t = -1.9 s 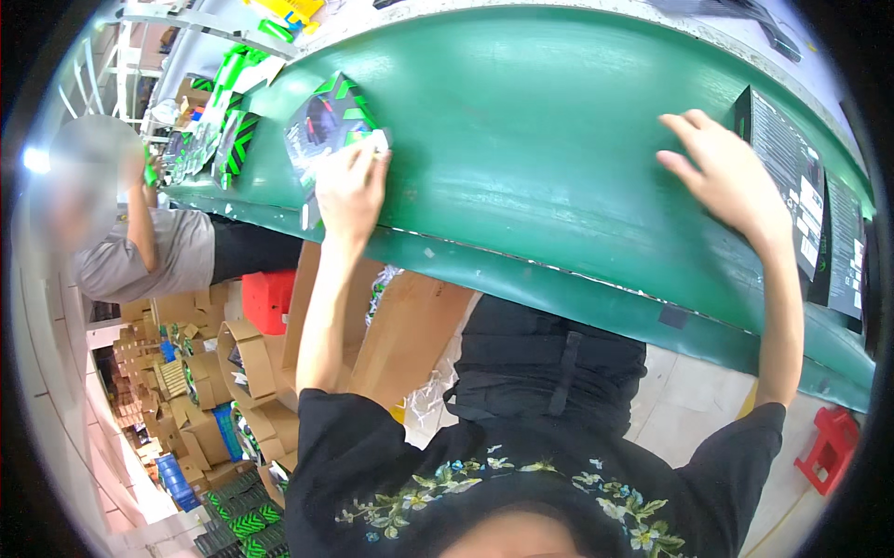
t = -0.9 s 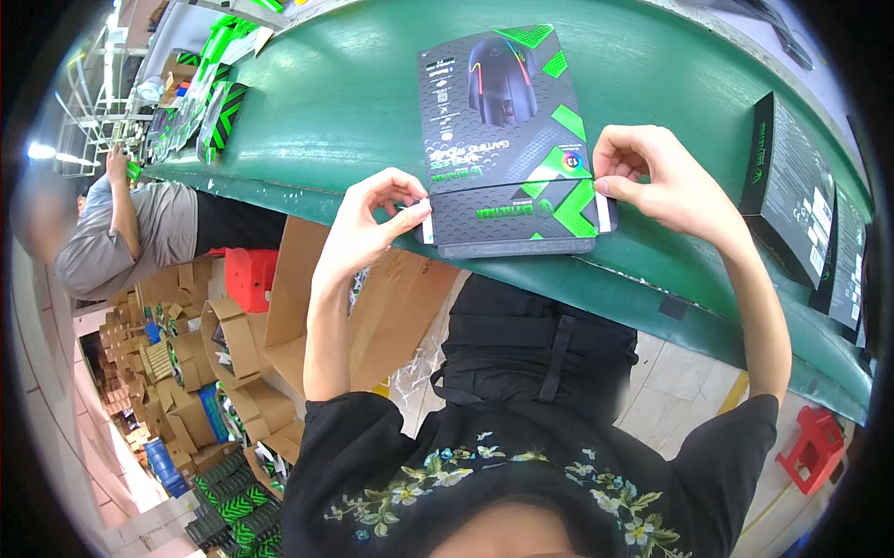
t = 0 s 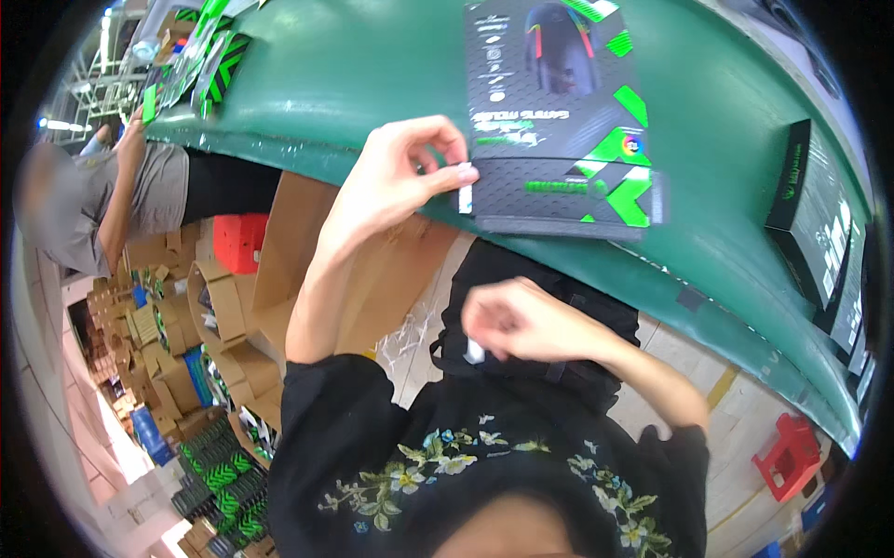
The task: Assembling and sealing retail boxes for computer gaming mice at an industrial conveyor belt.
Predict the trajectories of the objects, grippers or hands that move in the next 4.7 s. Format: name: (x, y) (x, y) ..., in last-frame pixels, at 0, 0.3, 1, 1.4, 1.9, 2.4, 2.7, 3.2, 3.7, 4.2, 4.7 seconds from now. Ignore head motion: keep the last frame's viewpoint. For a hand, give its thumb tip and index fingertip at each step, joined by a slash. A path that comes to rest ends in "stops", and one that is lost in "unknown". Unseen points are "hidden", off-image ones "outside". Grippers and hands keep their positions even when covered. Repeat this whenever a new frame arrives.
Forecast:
black and green gaming mouse box: (556, 114) (577, 119) (574, 120) (577, 124) (586, 131) (572, 119) (536, 74) (534, 118) (560, 131) (576, 127) (578, 144)
white tape backing strip: (475, 350) (276, 276) hidden hidden hidden hidden hidden hidden hidden hidden hidden
white tape backing strip: (465, 197) (486, 196) (472, 202) hidden hidden hidden hidden hidden hidden hidden hidden
left hand: (476, 174)/(458, 163) (486, 176)/(472, 165) (448, 190)/(438, 185) (304, 231)/(300, 227) (453, 199)/(507, 166) (467, 207)/(497, 147) (320, 100)/(386, 22) (373, 108)/(369, 102) (418, 211)/(399, 135) (464, 167)/(433, 105) (409, 207)/(452, 128)
right hand: (481, 333)/(481, 333) (384, 265)/(376, 235) (691, 155)/(679, 121) (700, 198)/(665, 154) (684, 233)/(647, 161) (673, 242)/(652, 170) (737, 97)/(670, 45) (730, 147)/(669, 95) (715, 250)/(672, 127) (714, 170)/(715, 65) (741, 219)/(676, 117)

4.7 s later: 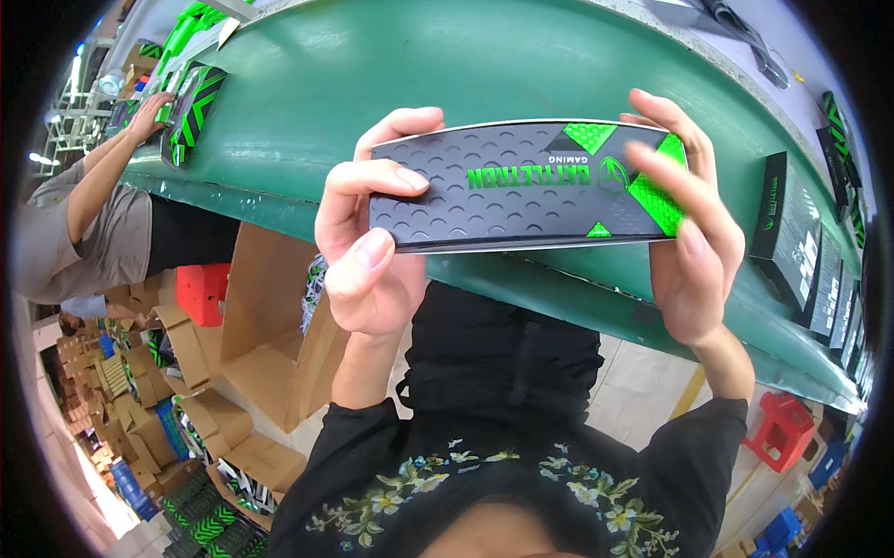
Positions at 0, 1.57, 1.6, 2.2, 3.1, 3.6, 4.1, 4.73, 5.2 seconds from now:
black and green gaming mouse box: (528, 184) (779, 199) stops
left hand: (371, 265)/(408, 184) (272, 155)/(262, 155) (269, 161)/(261, 164) (551, 108)/(551, 106) (544, 116)/(542, 113) (530, 108)/(528, 106) (533, 116)/(531, 112) (527, 101)/(523, 99) (533, 108)/(528, 105)
right hand: (689, 243)/(622, 154) (558, 183)/(562, 143) (546, 197)/(551, 156) (599, 149)/(611, 107) (560, 173)/(561, 142) (540, 181)/(538, 152) (536, 172)/(534, 145) (537, 160)/(537, 137) (539, 158)/(534, 136)

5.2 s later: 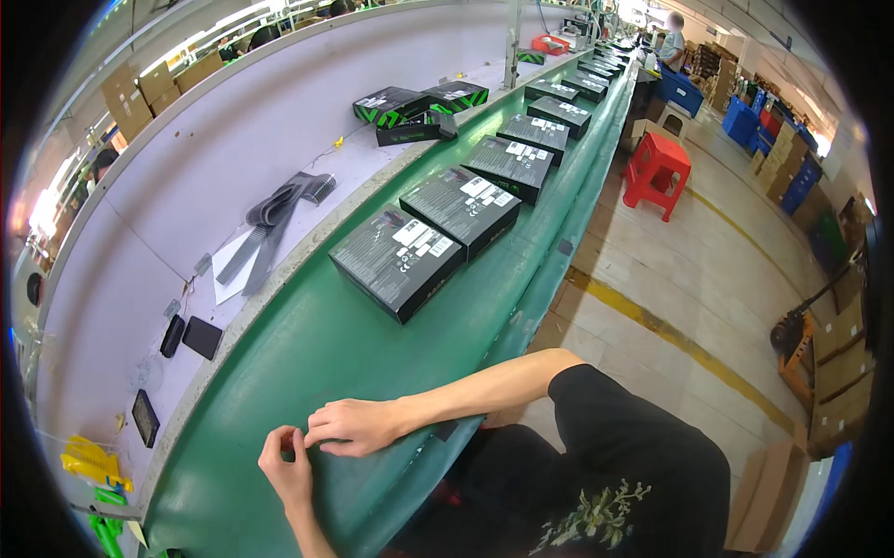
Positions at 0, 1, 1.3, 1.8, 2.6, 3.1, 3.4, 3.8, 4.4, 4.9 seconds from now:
black and green gaming mouse box: hidden outside outside outside (276, 496) (286, 493) (286, 491) (295, 481) stops
white tape backing strip: hidden hidden hidden hidden (334, 474) (342, 469) (347, 467) outside hidden hidden
white tape backing strip: hidden hidden hidden hidden hidden outside (317, 557) (318, 546) outside hidden
left hand: (296, 431)/(293, 432) (306, 430)/(300, 427) (311, 422)/(305, 419) outside (343, 528)/(287, 517) (302, 555)/(295, 553) (305, 552)/(299, 553) (305, 540)/(297, 540) outside outside
right hand: (328, 450)/(311, 446) (350, 458)/(329, 456) (359, 442)/(338, 444) (355, 437)/(338, 439) (326, 462)/(315, 455) (329, 455)/(324, 450) (346, 452)/(338, 448) outside (323, 406)/(310, 404) (358, 425)/(331, 429)

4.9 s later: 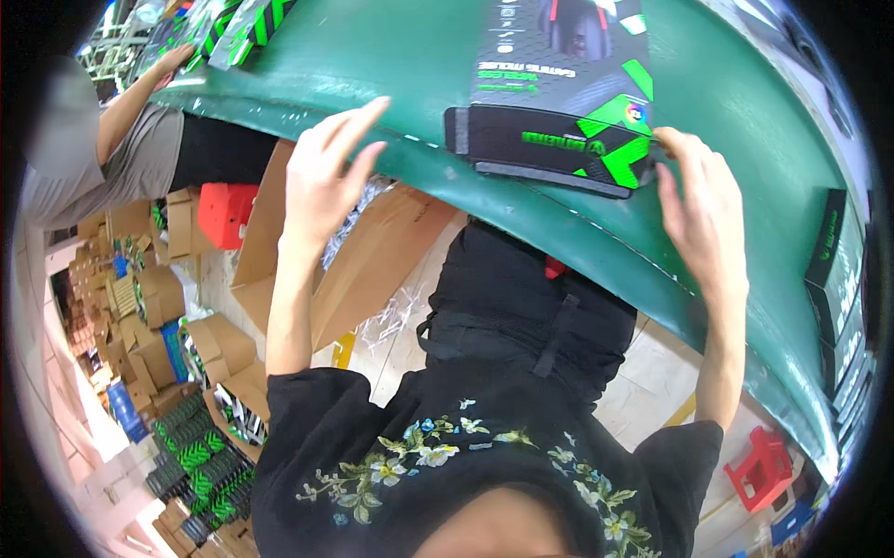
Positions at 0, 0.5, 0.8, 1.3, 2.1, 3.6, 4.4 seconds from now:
black and green gaming mouse box: (562, 86) (587, 81) (572, 33) (562, 35) (607, 61) (698, 123) (830, 247)
black and green gaming mouse box: (251, 28) (251, 28) (251, 28) (251, 28) (251, 28) (251, 28) (368, 12)
left hand: (376, 144)/(381, 101) (468, 171)/(493, 128) (329, 18)/outside (373, 4)/outside (495, 79)/(482, 15) (499, 4)/outside (450, 70)/(435, 48)
right hand: (669, 169)/(661, 132) (675, 199)/(677, 158) (769, 77)/(700, 27) (769, 89)/outside (726, 141)/(723, 46) unknown

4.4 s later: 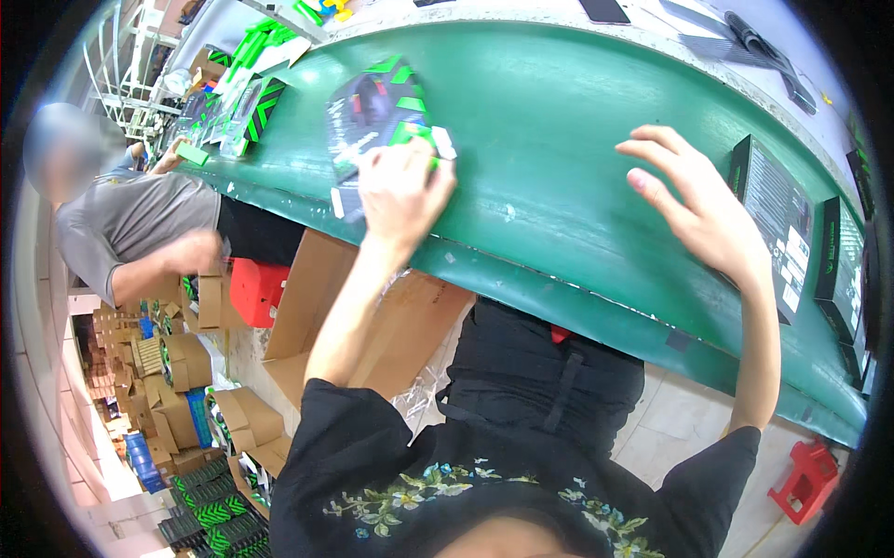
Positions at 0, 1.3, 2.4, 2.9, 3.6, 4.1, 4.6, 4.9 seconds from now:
black and green gaming mouse box: (380, 126) (489, 170) (505, 177) (510, 181) (540, 181) (545, 183) (530, 184) (513, 142)
white tape backing strip: (443, 142) (565, 215) (589, 232) (601, 238) hidden hidden hidden hidden
white tape backing strip: (338, 204) (412, 244) (430, 248) (430, 249) hidden hidden hidden hidden
left hand: (450, 166)/(435, 148) (407, 228)/(402, 222) (428, 226)/(423, 226) (409, 243)/(404, 242) (314, 284)/(314, 289) (454, 265)/(497, 230) (436, 235)/(433, 190) (379, 130)/(382, 88)
right hand: (640, 177)/(635, 147) (569, 196)/(577, 189) (588, 209)/(598, 199) (607, 221)/(622, 211) (437, 330)/(420, 310) (654, 238)/(629, 198) (631, 248)/(623, 210) (655, 121)/(602, 67)

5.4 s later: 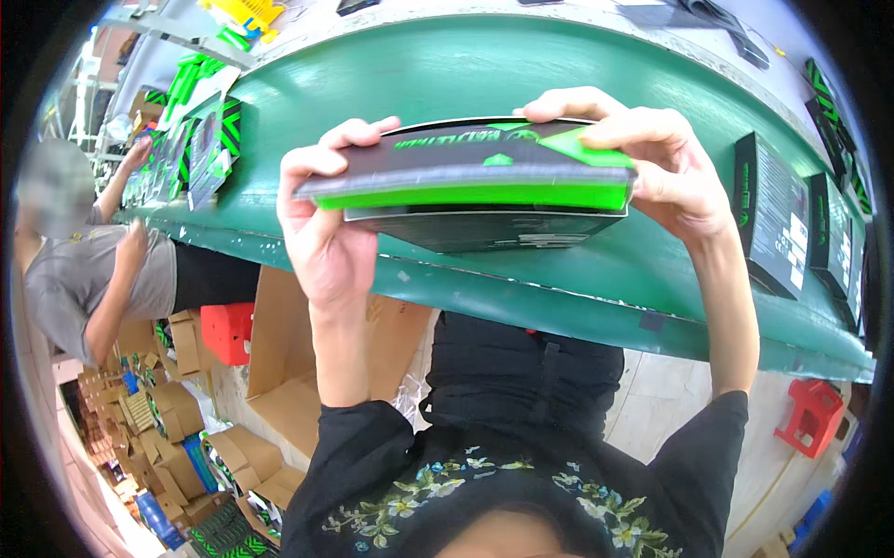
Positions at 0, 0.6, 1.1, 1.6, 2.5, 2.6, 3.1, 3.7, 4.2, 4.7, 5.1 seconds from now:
black and green gaming mouse box: (478, 181) (499, 234) (500, 193) (511, 206) (669, 185) (711, 185) stops
black and green gaming mouse box: (214, 151) (214, 151) (214, 151) (214, 151) (214, 151) (214, 151) (258, 148) (476, 187) (480, 183) (484, 181) (489, 191)
white tape backing strip: hidden hidden hidden hidden hidden hidden hidden (406, 264) (412, 264) (415, 266) (384, 283)
left hand: (335, 192)/(335, 165) (410, 296)/(398, 226) (421, 234)/(373, 185) (361, 278)/(397, 190) (378, 165)/(322, 108) (283, 169)/(236, 140) (308, 158)/(302, 144) (393, 255)/(383, 229) (410, 255)/(403, 242) (405, 251)/(402, 242) (369, 280)/(361, 283)
right hand: (636, 189)/(568, 140) (673, 318)/(626, 238) (631, 221)/(601, 149) (660, 251)/(616, 135) (718, 88)/(702, 77) (751, 86)/(752, 69) (607, 195)/(601, 151) (584, 216)/(584, 207) (586, 221)/(590, 210) (591, 227)/(597, 214) (613, 242)/(621, 228)

